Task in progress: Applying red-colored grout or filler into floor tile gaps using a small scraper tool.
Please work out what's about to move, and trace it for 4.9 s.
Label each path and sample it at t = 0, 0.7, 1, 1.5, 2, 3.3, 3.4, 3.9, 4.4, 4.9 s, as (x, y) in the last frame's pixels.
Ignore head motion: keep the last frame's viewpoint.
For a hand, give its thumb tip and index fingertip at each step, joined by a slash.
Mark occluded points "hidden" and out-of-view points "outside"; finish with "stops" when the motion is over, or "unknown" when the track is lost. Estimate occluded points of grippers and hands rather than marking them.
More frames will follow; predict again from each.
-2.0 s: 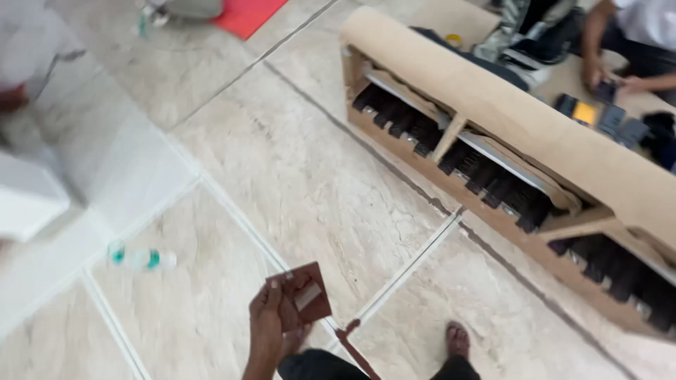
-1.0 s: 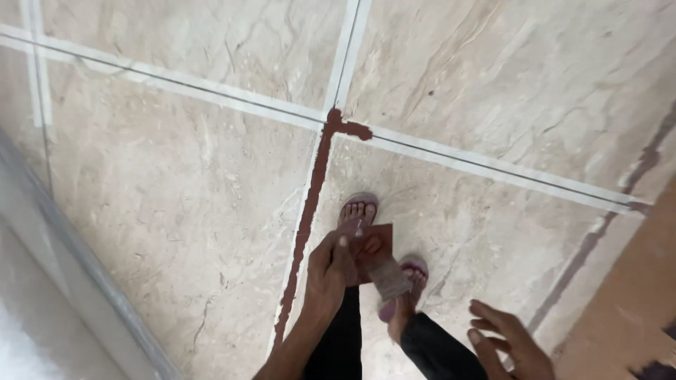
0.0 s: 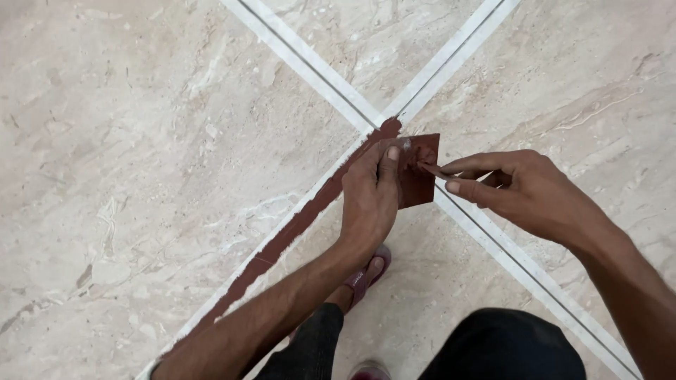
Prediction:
square metal plate with red grout: (409, 172) (411, 181) (413, 180) (408, 176) (315, 153) (268, 165) (272, 161) (291, 154) (299, 148) (326, 146)
small metal scraper: (441, 174) (467, 187) (483, 188) (494, 182) (476, 187) (431, 168) (422, 175) (466, 181) (439, 179) (484, 190)
left hand: (393, 146)/(402, 145) (395, 150)/(407, 153) (398, 146)/(409, 156) (389, 143)/(406, 145) (288, 127)/(313, 133) (236, 141)/(263, 136) (239, 141)/(264, 139) (258, 133)/(284, 131) (272, 128)/(294, 131) (294, 122)/(320, 126)
right hand: (446, 192)/(454, 181) (480, 191)/(469, 188) (482, 216)/(469, 186) (527, 199)/(485, 182) (477, 192)/(479, 188) (431, 169)/(432, 160) (422, 184)/(421, 170) (465, 184)/(464, 175) (435, 196)/(435, 176) (482, 195)/(479, 186)

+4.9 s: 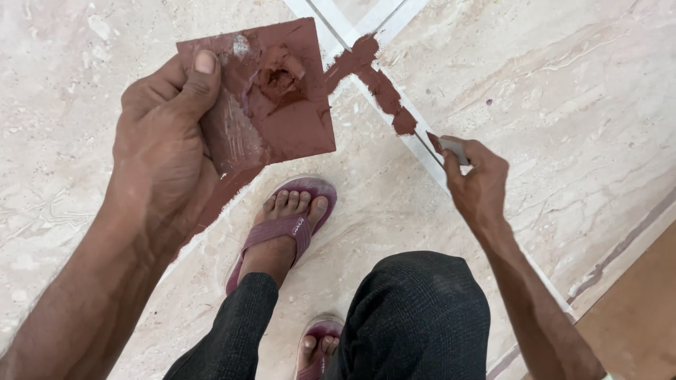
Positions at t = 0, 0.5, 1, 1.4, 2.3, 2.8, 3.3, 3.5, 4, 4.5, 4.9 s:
square metal plate with red grout: (257, 96) (252, 103) (253, 97) (326, 153) (387, 141) (385, 146) (377, 122) (375, 123) (315, 102) (266, 89) (250, 90)
small metal scraper: (449, 147) (451, 130) (483, 107) (502, 160) (460, 130) (479, 167) (495, 149) (449, 137) (462, 170) (435, 124) (423, 126)
left hand: (200, 56)/(246, 64) (194, 59)/(242, 67) (191, 81)/(233, 87) (297, 109)/(316, 119) (358, 91)/(391, 100) (367, 94)/(389, 116) (363, 73)/(373, 95) (363, 72)/(366, 96) (283, 49)/(309, 62) (228, 41)/(254, 76) (213, 40)/(232, 84)
right hand: (447, 152)/(444, 142) (454, 130)/(454, 126) (475, 115)/(482, 110) (520, 163)/(521, 147) (450, 168)/(463, 120) (482, 202)/(453, 159) (501, 193)/(467, 143) (491, 181)/(432, 131) (476, 168)/(463, 167) (436, 129)/(451, 120) (419, 127)/(428, 127)

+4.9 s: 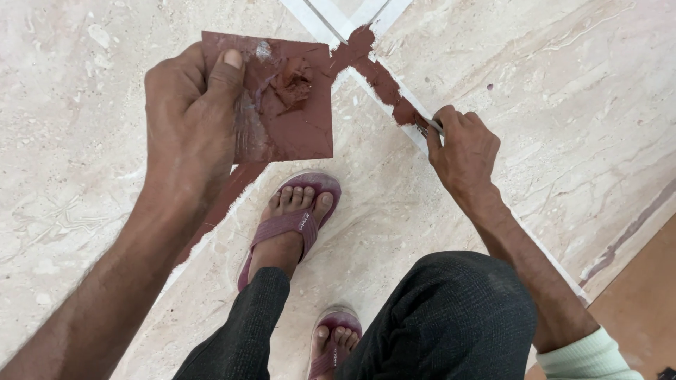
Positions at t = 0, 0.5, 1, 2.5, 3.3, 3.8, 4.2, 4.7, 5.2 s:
square metal plate with red grout: (269, 99) (268, 100) (287, 95) (226, 120) (283, 118) (305, 120) (302, 121) (308, 120) (307, 119)
small metal scraper: (432, 126) (448, 143) (431, 142) (378, 93) (437, 156) (460, 148) (441, 149) (466, 165) (465, 167)
left hand: (233, 54)/(252, 95) (231, 54)/(258, 90) (252, 50)/(279, 84) (183, 80)/(217, 95) (248, 76)/(281, 89) (279, 78)/(300, 97) (273, 76)/(298, 91) (282, 78)/(303, 98) (281, 75)/(305, 88)
right hand: (428, 126)/(438, 126) (439, 146)/(441, 139) (429, 150)/(431, 137) (390, 110)/(374, 89) (456, 157)/(432, 162) (460, 150)/(458, 140) (441, 159)/(442, 147) (466, 166)/(465, 157) (468, 171)/(462, 163)

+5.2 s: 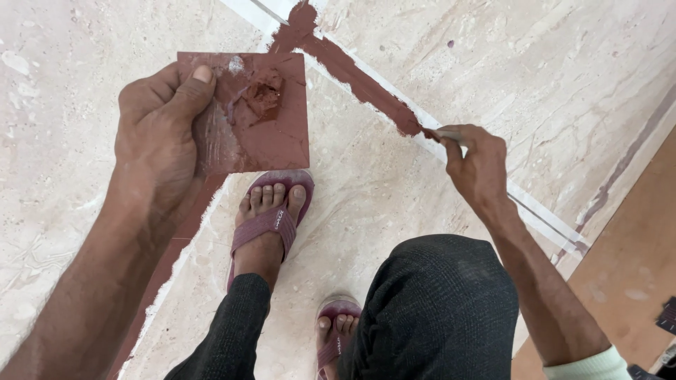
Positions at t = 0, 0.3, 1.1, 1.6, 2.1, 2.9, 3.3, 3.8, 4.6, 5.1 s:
square metal plate with red grout: (244, 112) (245, 111) (252, 109) (260, 114) (233, 114) (237, 115) (238, 113) (243, 117) (238, 112) (268, 105)
small metal scraper: (443, 135) (440, 133) (435, 154) (412, 119) (422, 132) (414, 109) (396, 119) (401, 114) (451, 147) (454, 142)
left hand: (202, 67)/(234, 78) (204, 67)/(233, 84) (212, 67)/(241, 78) (221, 70)/(252, 83) (186, 72)/(222, 78) (194, 69)/(228, 81) (195, 72)/(227, 93) (203, 73)/(236, 91) (197, 69)/(227, 77) (235, 58)/(262, 65)
right hand: (447, 139)/(440, 130) (446, 137)/(444, 127) (439, 165)/(436, 153) (414, 137)/(407, 121) (434, 140)/(420, 134) (413, 111)/(411, 101) (402, 135)/(396, 118) (392, 128)/(388, 108) (472, 154)/(454, 149) (457, 144)/(455, 134)

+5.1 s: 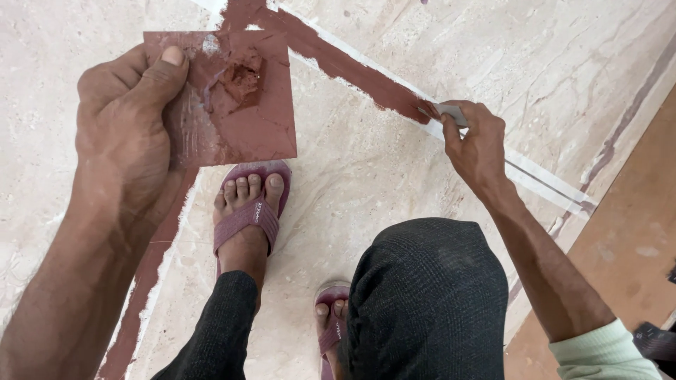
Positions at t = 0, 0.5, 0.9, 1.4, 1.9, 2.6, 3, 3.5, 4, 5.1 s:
square metal plate with red grout: (221, 98) (204, 101) (220, 99) (248, 103) (322, 111) (340, 98) (345, 89) (336, 92) (339, 99) (242, 86)
small metal scraper: (444, 113) (425, 117) (418, 126) (455, 120) (389, 104) (451, 153) (433, 78) (512, 108) (403, 135) (453, 124)
left hand: (171, 49)/(206, 54) (161, 45)/(200, 51) (175, 56)/(212, 64) (204, 56)/(239, 63) (284, 67)/(320, 74) (305, 41)/(337, 60) (304, 27)/(346, 42) (313, 28)/(341, 58) (323, 33)/(344, 59) (207, 33)/(239, 54)
right hand: (446, 116)/(444, 104) (426, 130)/(424, 113) (429, 142)/(414, 133) (458, 127)/(454, 116) (389, 107)/(382, 88) (458, 152)/(451, 150) (456, 90)/(438, 63) (539, 96)/(538, 84) (462, 136)/(396, 122) (458, 132)/(455, 120)

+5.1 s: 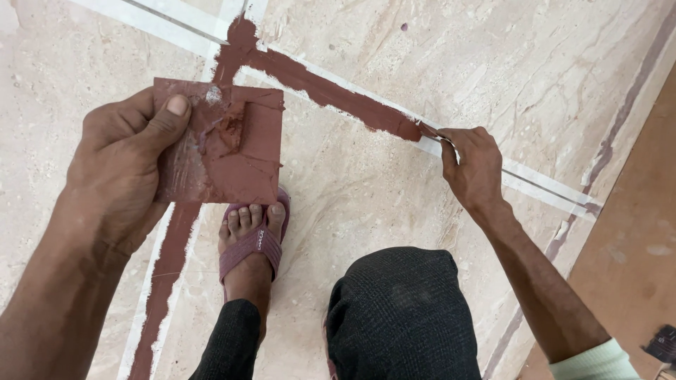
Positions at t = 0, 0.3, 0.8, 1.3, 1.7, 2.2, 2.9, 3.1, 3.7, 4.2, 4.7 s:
square metal plate with red grout: (217, 141) (217, 142) (220, 145) (224, 141) (220, 143) (236, 140) (235, 141) (235, 143) (229, 144) (243, 143) (238, 141)
small metal scraper: (438, 136) (429, 140) (420, 140) (448, 141) (434, 155) (460, 156) (434, 151) (450, 159) (449, 151) (476, 156) (458, 164)
left hand: (176, 102)/(211, 113) (177, 101)/(213, 112) (181, 101)/(217, 112) (184, 96)/(223, 108) (181, 95)/(219, 105) (199, 95)/(234, 107) (200, 97)/(233, 107) (202, 99)/(235, 110) (195, 103)/(224, 115) (210, 98)/(241, 107) (209, 99)/(237, 109)
right hand: (444, 143)/(440, 131) (438, 157)/(430, 136) (441, 156)/(421, 141) (458, 148)/(453, 138) (434, 167)/(435, 148) (465, 161)/(453, 152) (454, 159)/(436, 148) (465, 162)/(450, 157) (452, 165)/(449, 149) (484, 164)/(473, 155) (468, 184)/(458, 166)

